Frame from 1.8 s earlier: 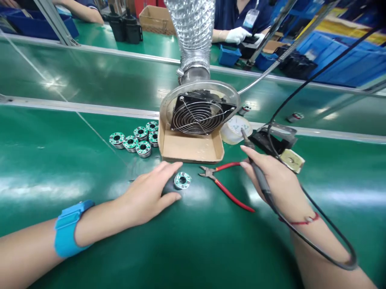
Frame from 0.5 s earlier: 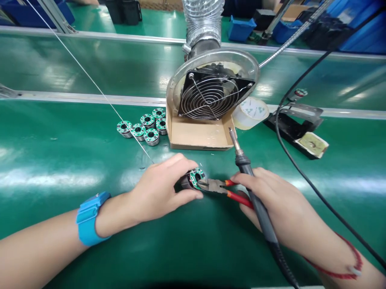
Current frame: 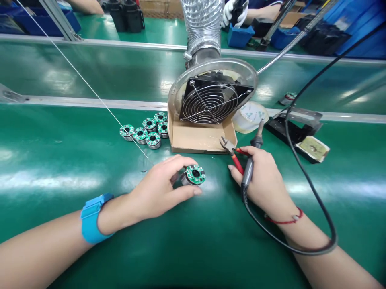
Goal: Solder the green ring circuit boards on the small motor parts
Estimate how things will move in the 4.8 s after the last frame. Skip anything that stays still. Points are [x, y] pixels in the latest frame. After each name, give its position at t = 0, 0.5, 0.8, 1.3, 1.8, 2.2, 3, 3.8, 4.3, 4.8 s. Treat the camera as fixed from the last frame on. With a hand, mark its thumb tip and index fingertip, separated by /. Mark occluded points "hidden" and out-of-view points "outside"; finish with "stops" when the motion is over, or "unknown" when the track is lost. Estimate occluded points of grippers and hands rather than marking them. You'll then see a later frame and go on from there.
soldering iron: [250, 165] [252, 162] [281, 159] [278, 153] [276, 149] [296, 151] [266, 182] [258, 181] [239, 187] [260, 194]
solder wire: [100, 99] [98, 96] [84, 55] [79, 63] [136, 55] [103, 49] [91, 97] [103, 100] [116, 76] [100, 88]
motor part with green ring board: [194, 174] [193, 176] [138, 87] [124, 77] [107, 65] stops
motor part with green ring board: hidden hidden hidden hidden hidden [164, 57] [211, 192] [205, 184] [204, 173] [202, 168]
left hand: [200, 187]/[199, 172] [198, 187]/[199, 169] [148, 97]/[142, 82] [150, 83]/[145, 76] [201, 83]/[200, 85] [174, 59]/[168, 58] [219, 210]/[225, 181] [207, 195]/[210, 180] [191, 176]/[198, 170] [186, 167]/[190, 173]
right hand: [232, 164]/[237, 149] [228, 165]/[238, 149] [257, 145]/[254, 133] unknown

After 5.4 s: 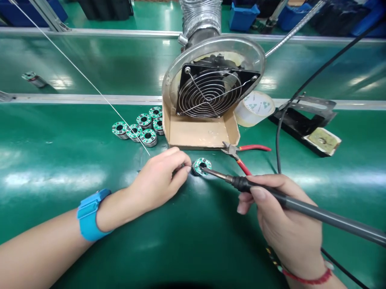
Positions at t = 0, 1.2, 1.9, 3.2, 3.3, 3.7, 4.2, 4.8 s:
soldering iron: [283, 201] [283, 187] [310, 154] [264, 175] [261, 154] [269, 147] [283, 150] [285, 197]
solder wire: [101, 95] [102, 105] [96, 105] [89, 85] [70, 53] [58, 56] [28, 74] [70, 64]
motor part with green ring board: [201, 167] [201, 167] [202, 167] [197, 161] [181, 123] [117, 48] [89, 53] [89, 53]
motor part with green ring board: hidden [106, 77] [106, 77] [106, 77] [106, 77] [106, 77] [87, 76] [183, 177]
left hand: [185, 164]/[188, 174] [193, 169]/[200, 161] [195, 172]/[200, 153] [195, 168]/[190, 155] [178, 139]/[171, 126] [139, 81]/[134, 76] [99, 79]/[92, 72] [183, 184]/[181, 170]
right hand: [250, 184]/[246, 181] [250, 171]/[248, 179] [271, 143]/[273, 129] [242, 170]/[242, 159] [242, 160]/[242, 147] [241, 147]/[246, 134] [264, 132]/[257, 125] [247, 173]/[237, 152]

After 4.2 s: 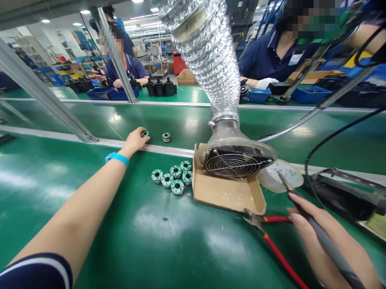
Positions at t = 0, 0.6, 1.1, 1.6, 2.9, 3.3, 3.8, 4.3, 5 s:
soldering iron: [323, 237] outside [274, 282] [283, 270] outside outside [306, 283] [305, 279] [304, 275]
solder wire: [116, 132] [144, 136] [136, 166] [150, 172] [155, 159] [160, 163] [151, 165] stops
motor part with green ring board: [145, 134] [206, 239] [219, 250] [230, 269] [222, 236] stops
left hand: [151, 135]/[147, 130] [205, 246]/[204, 228] [220, 266]/[223, 241] outside/[238, 274] [201, 233]/[214, 233] [206, 234]/[220, 234] [215, 239]/[221, 228] stops
right hand: [292, 208]/[285, 196] [274, 258]/[260, 231] [238, 257]/[233, 224] [236, 246]/[231, 214] [284, 278]/[285, 278] [275, 268]/[276, 270] [272, 252]/[276, 260] [272, 250]/[280, 265] [269, 249]/[275, 263]

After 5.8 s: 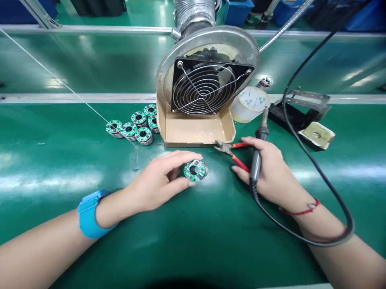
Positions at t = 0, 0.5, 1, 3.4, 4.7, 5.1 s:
soldering iron: [258, 157] [252, 184] [258, 159] [298, 140] [250, 181] [212, 180]
red-handled cutting pliers: [235, 153] [227, 180] [234, 152] [237, 150] stops
solder wire: [87, 104] [89, 104] [79, 95] hidden [61, 93] [67, 103]
motor part with green ring board: [194, 170] [191, 171] [191, 168] [39, 76] stops
motor part with green ring board: hidden hidden hidden hidden [204, 182] [196, 168]
left hand: [188, 178]/[202, 161] [195, 183]/[191, 168] [192, 178]/[190, 162] unknown
right hand: [232, 168]/[241, 143] [236, 184]/[227, 170] [237, 163]/[235, 150] [284, 128]/[277, 118] [212, 173]/[215, 142] [204, 172]/[190, 151]

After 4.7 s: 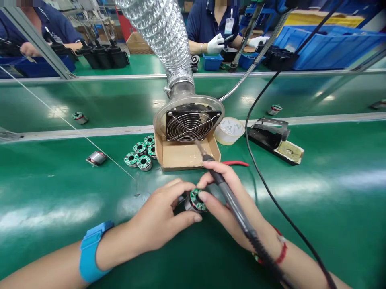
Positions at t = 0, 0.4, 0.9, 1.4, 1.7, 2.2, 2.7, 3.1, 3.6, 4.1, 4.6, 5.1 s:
soldering iron: [229, 197] [204, 199] [253, 215] [249, 210] [248, 210] [248, 215] [247, 222] [252, 210] [246, 175] [240, 201] [241, 202] [239, 171]
red-handled cutting pliers: [232, 164] [232, 164] [232, 164] [232, 164] [232, 164] [232, 164] [232, 164] [232, 164] [224, 171] [218, 198] [216, 192] [219, 172]
solder wire: [87, 139] [89, 144] [112, 130] [121, 138] [114, 148] [114, 151] [115, 151] [113, 149] [107, 142] [109, 140] [109, 133] [81, 104]
motor part with green ring board: [197, 201] [190, 189] [190, 188] [189, 188] [189, 188] [188, 188] [188, 188] [188, 188] [189, 189] [186, 190] [184, 185] [127, 105]
left hand: [198, 210]/[202, 197] [170, 187]/[177, 180] [174, 190]/[184, 182] [179, 190]/[187, 184] [178, 190]/[185, 186] [183, 190]/[184, 181] [183, 190]/[184, 181] [183, 191]/[183, 180] [184, 194]/[195, 181] [191, 198]/[190, 184] [188, 193]/[184, 180] [137, 114]/[131, 111]
right hand: [202, 192]/[200, 167] [197, 192]/[184, 174] [228, 204]/[229, 200] [228, 201]/[227, 199] [228, 202]/[228, 199] [229, 209]/[228, 202] [228, 219]/[227, 207] [233, 204]/[232, 189] [224, 185]/[231, 162] [228, 203]/[221, 190] [226, 196]/[221, 185] [218, 176]/[224, 159]

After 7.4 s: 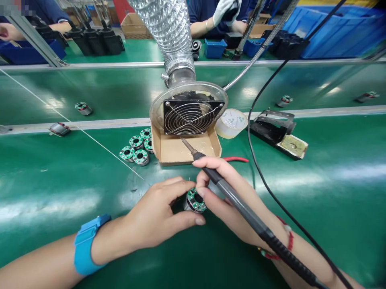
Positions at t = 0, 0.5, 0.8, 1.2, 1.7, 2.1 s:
soldering iron: [230, 193] [203, 197] [255, 210] [250, 210] [245, 206] [243, 203]
solder wire: [93, 140] [83, 141] [96, 121] [105, 132] [115, 136] [116, 139]
motor part with green ring board: [195, 200] [187, 187] stops
left hand: [206, 214]/[203, 197] [165, 181]/[174, 174] [171, 186]/[183, 173] [172, 190]/[184, 173] [175, 187]/[189, 170] [176, 185]/[191, 169]
right hand: [201, 185]/[194, 166] [197, 190]/[181, 172] [230, 199]/[226, 189] [229, 199]/[225, 196] [230, 201]/[227, 195] [227, 197]/[225, 193]

